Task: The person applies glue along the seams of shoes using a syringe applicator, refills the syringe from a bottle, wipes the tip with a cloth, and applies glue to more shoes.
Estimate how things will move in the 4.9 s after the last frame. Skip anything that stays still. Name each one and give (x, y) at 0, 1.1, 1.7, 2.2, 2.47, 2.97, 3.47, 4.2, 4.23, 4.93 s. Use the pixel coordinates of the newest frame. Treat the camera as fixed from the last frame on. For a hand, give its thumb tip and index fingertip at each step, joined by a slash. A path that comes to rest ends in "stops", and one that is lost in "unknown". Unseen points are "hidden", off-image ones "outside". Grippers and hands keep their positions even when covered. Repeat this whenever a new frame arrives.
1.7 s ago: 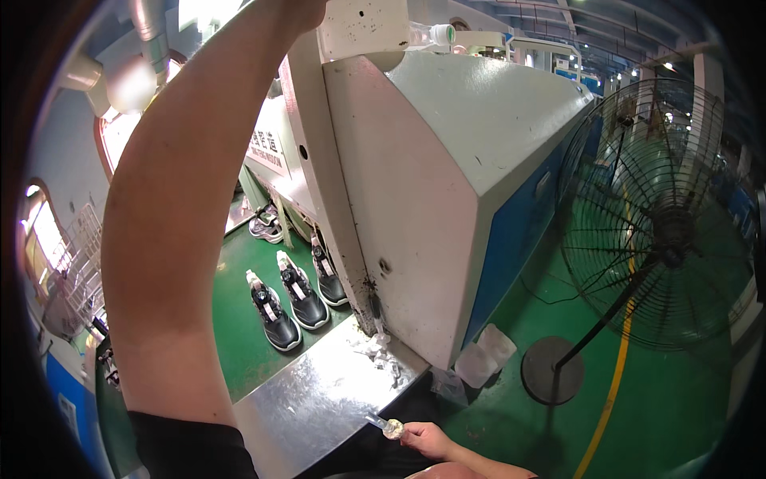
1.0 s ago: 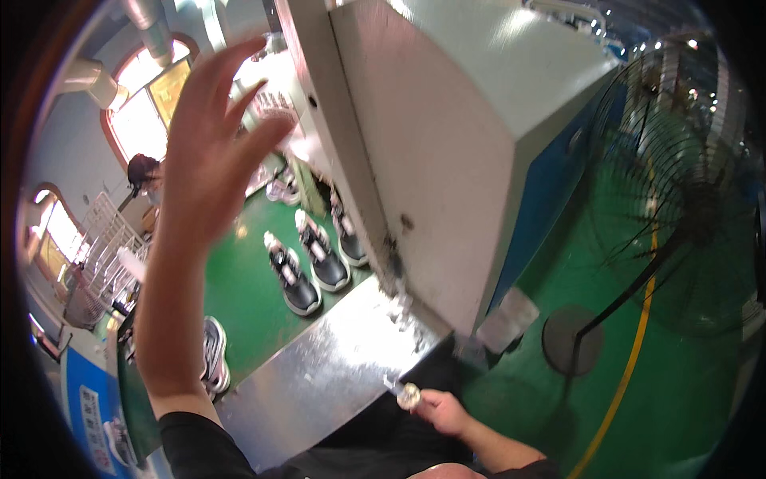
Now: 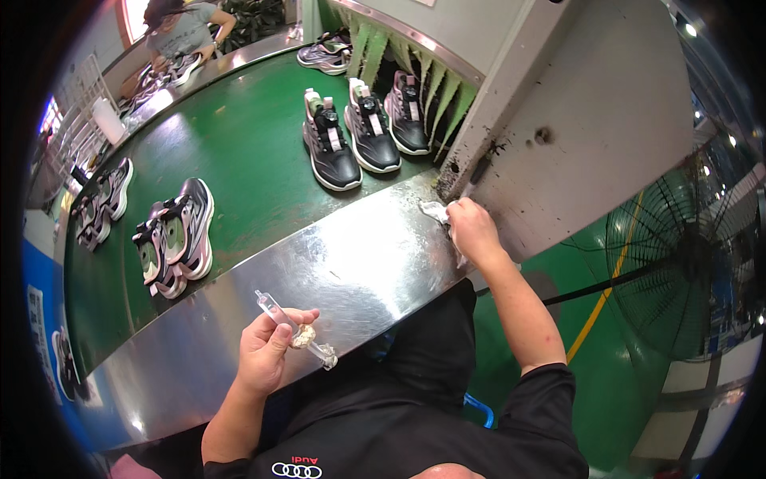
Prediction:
clear glue syringe: (294, 331) (316, 292) (286, 307) (331, 350) (338, 358) (326, 350) (326, 369) (320, 328) (320, 327) (317, 290)
crumpled white cloth: (443, 223) (330, 317) (339, 311) (342, 317) (349, 337) (337, 345) (345, 369) (355, 352) (358, 348) (381, 307)
left hand: (283, 325)/(300, 319) (325, 303)/(316, 305) (302, 302)/(301, 302) (327, 330)/(343, 327) (337, 336)/(350, 340) (325, 350)/(325, 340) (331, 355)/(343, 358) (317, 348)/(313, 332) (320, 348)/(319, 335) (322, 298)/(321, 283)
right hand: (451, 216)/(447, 208) (325, 320)/(321, 300) (349, 286)/(342, 294) (349, 308)/(340, 290) (355, 326)/(349, 314) (348, 328)/(337, 328) (344, 332)/(355, 329) (340, 316)/(353, 319) (343, 317)/(352, 317) (381, 260)/(385, 274)

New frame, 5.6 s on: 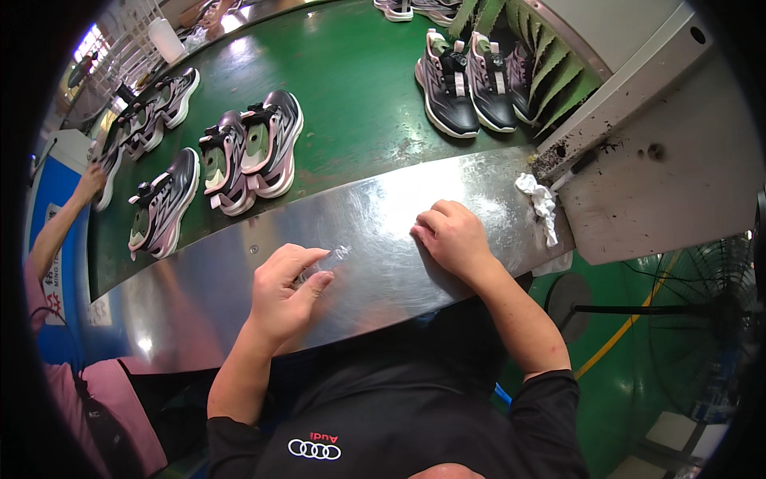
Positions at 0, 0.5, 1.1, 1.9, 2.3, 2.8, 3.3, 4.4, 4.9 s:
clear glue syringe: (316, 266) (335, 266) (377, 292) (381, 289) (382, 288) (368, 296) (386, 316) (386, 314) (350, 269)
small syringe needle tip: hidden hidden (416, 274) (403, 300) (405, 301) (418, 296) (423, 303) (412, 308) (346, 179)
left hand: (326, 277)/(321, 257) (351, 272)/(346, 252) (396, 286)/(403, 278) (395, 296)/(392, 304) (391, 299)/(383, 306) (378, 304)/(384, 305) (381, 324)/(393, 305) (383, 324)/(387, 303) (325, 230)/(368, 237)
right hand: (421, 229)/(425, 226) (424, 230)/(425, 228) (424, 267)/(427, 266) (420, 305)/(415, 297) (419, 307)/(412, 300) (419, 300)/(422, 292) (423, 302)/(428, 293) (424, 312)/(423, 305) (353, 344)/(338, 275)

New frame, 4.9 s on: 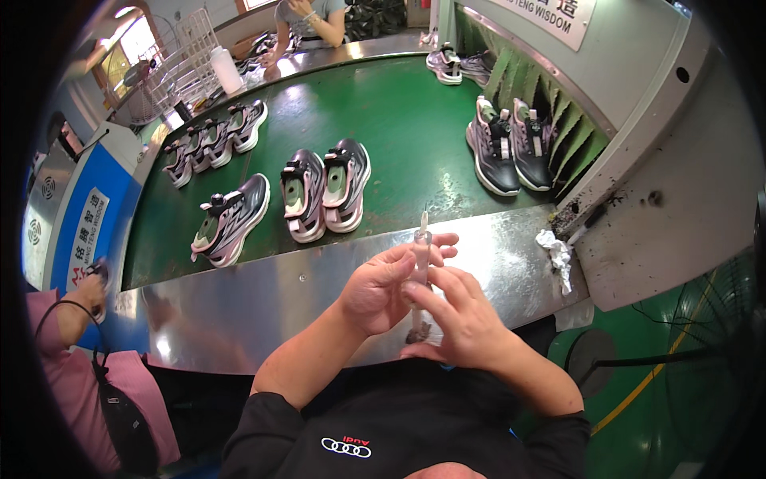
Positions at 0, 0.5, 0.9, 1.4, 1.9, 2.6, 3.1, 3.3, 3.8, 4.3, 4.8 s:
clear glue syringe: (420, 285) (419, 281) (436, 265) (485, 253) (492, 257) (518, 319) (515, 308) (519, 318) (515, 329) (538, 323) (489, 323)
small syringe needle tip: (424, 219) (429, 212) (448, 195) (503, 192) (511, 199) (509, 243) (508, 265) (510, 274) (512, 281) (498, 278) (407, 288)
black and pink sneaker: (346, 184) (346, 184) (346, 184) (346, 184) (349, 183) (362, 198) (379, 279) (362, 286) (388, 281) (375, 279) (352, 306)
left hand: (409, 252)/(437, 261) (411, 237)/(439, 263) (403, 214)/(444, 201) (357, 228)/(321, 193) (355, 212)/(331, 176) (345, 214)/(326, 168) (315, 305)/(315, 257) (321, 231)/(327, 228) (368, 217)/(365, 214) (332, 246)/(356, 224) (357, 315)/(357, 255)
right hand: (408, 351)/(411, 288) (400, 351)/(405, 291) (414, 316)/(423, 273) (454, 289)/(466, 261) (460, 286)/(468, 267) (496, 382)/(521, 301) (501, 357)/(514, 285) (505, 368)/(516, 294) (502, 374)/(510, 308) (584, 383)/(534, 304) (624, 364)/(487, 291)

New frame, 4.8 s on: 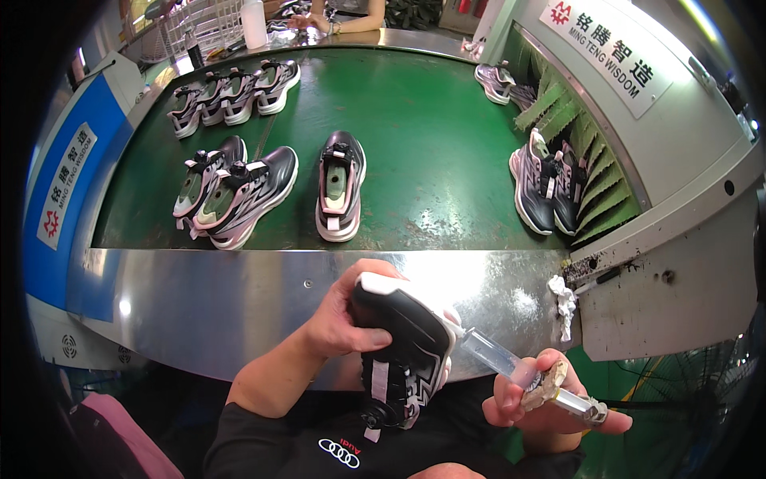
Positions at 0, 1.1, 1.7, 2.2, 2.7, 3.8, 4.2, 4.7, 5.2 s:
clear glue syringe: (534, 378) (520, 380) (503, 375) (484, 384) (477, 400) (470, 405) (453, 405) (437, 410) (429, 419)
small syringe needle tip: (456, 329) (440, 324) (438, 320) (429, 329) (425, 351) (430, 361) (419, 355) (407, 356) (400, 366)
black and pink sneaker: (405, 347) (399, 352) (409, 326) (449, 301) (426, 309) (348, 330) (325, 335) (324, 346) (326, 356)
left hand: (387, 344)/(397, 278) (390, 353)/(398, 278) (365, 313)/(378, 258) (367, 281)/(408, 270) (344, 263)/(377, 239) (269, 257)/(287, 250) (244, 298)/(251, 280) (235, 344)/(238, 333) (245, 376)/(247, 350)
right hand: (631, 423)/(545, 353) (615, 431)/(525, 358) (588, 433)/(505, 357) (563, 442)/(482, 368) (546, 459)/(474, 386) (527, 454)/(463, 395) (497, 464)/(443, 395) (468, 475)/(427, 398) outside/(422, 409)

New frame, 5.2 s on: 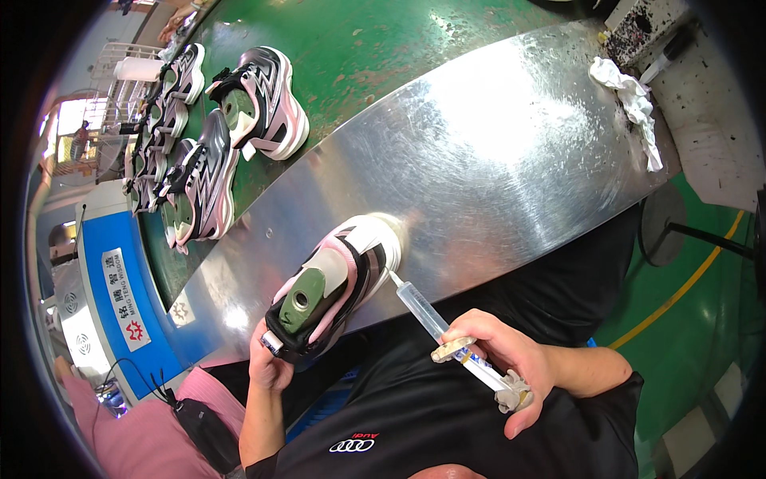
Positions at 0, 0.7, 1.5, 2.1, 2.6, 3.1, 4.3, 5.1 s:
clear glue syringe: (457, 345) (456, 359) (560, 445) (559, 430) (520, 398) (514, 381) (554, 172) (556, 170)
small syringe needle tip: (395, 279) (386, 284) (501, 342) (542, 310) (534, 294) (530, 288) (571, 80) hidden
black and pink sneaker: (333, 287) (340, 280) (375, 258) (396, 239) (384, 221) (379, 213) outside outside
left hand: (278, 341)/(280, 311) (343, 374)/(362, 315) (441, 333)/(469, 284) (463, 295)/(476, 243) (457, 278)/(491, 236) (444, 275)/(489, 235) (398, 56)/(432, 68) (217, 189)/(210, 150)
right hand: (504, 440)/(443, 333) (493, 468)/(440, 340) outside/(546, 438) outside/(555, 432) (480, 464)/(507, 414) (475, 437)/(498, 399) (500, 258)/(557, 157) (497, 242)/(560, 146)

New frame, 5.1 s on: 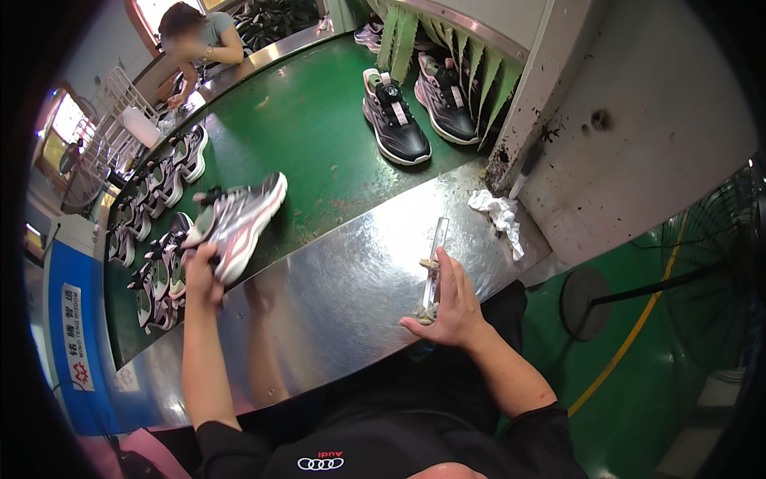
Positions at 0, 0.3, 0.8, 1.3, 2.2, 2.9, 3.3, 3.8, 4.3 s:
clear glue syringe: (432, 269) (448, 281) (449, 310) (410, 316) (316, 356) (339, 348) (347, 346) (368, 357) (383, 384)
small syringe needle tip: hidden hidden hidden (334, 270) (255, 330) (271, 319) (282, 315) (304, 328) (322, 352)
black and pink sneaker: (239, 225) (275, 310) (276, 310) (245, 338) (228, 369) (230, 359) (216, 338) (233, 324) (255, 327)
left hand: (204, 273)/(198, 241) (265, 377)/(225, 324) (253, 248)/(255, 254) (229, 312)/(239, 268) (271, 369)/(242, 310) (251, 355)/(236, 294) (218, 327)/(250, 287) (208, 308)/(242, 271) (208, 297)/(236, 267)
right hand: (400, 322)/(431, 254) (430, 346)/(447, 264) (440, 355)/(442, 276) (530, 383)/(399, 282) (452, 398)/(298, 336) (483, 390)/(324, 331) (458, 393)/(343, 331) (480, 400)/(358, 342) (480, 431)/(374, 371)

